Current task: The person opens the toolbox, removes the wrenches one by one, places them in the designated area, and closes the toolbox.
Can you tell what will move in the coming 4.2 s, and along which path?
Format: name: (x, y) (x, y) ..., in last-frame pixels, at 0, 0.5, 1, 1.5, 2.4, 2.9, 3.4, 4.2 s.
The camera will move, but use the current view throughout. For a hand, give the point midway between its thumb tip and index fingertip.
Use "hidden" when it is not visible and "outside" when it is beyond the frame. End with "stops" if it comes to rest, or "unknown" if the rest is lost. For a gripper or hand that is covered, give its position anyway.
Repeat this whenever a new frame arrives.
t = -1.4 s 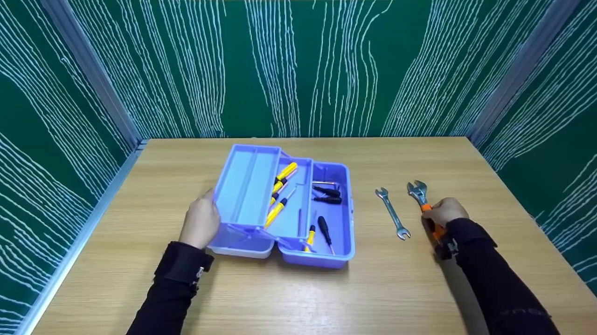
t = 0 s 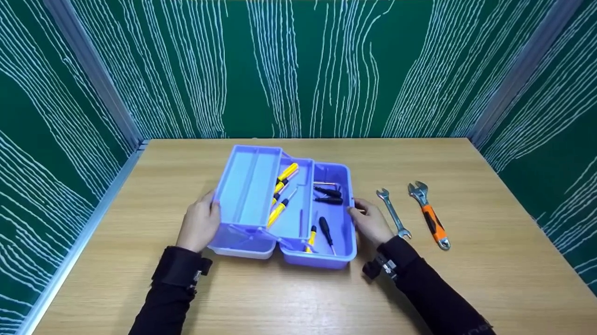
purple toolbox with white lid: (290, 208) (290, 208) (290, 209) (291, 208) (296, 203) (307, 202) (314, 200) (319, 205)
left hand: (228, 191) (221, 206) (232, 222) (226, 215) (242, 183) (279, 177) (334, 193) (368, 220)

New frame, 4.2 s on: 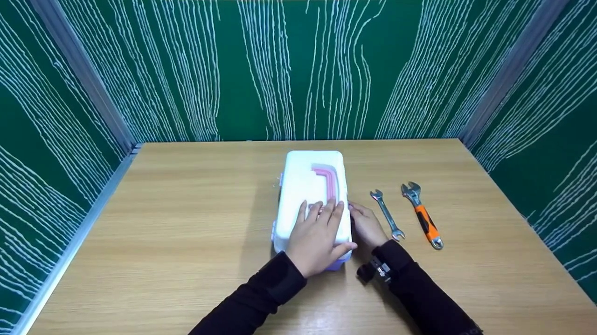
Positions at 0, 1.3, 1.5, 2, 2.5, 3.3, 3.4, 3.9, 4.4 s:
right hand: (357, 201) (359, 213) (368, 211) (372, 199) (361, 196) (358, 200) stops

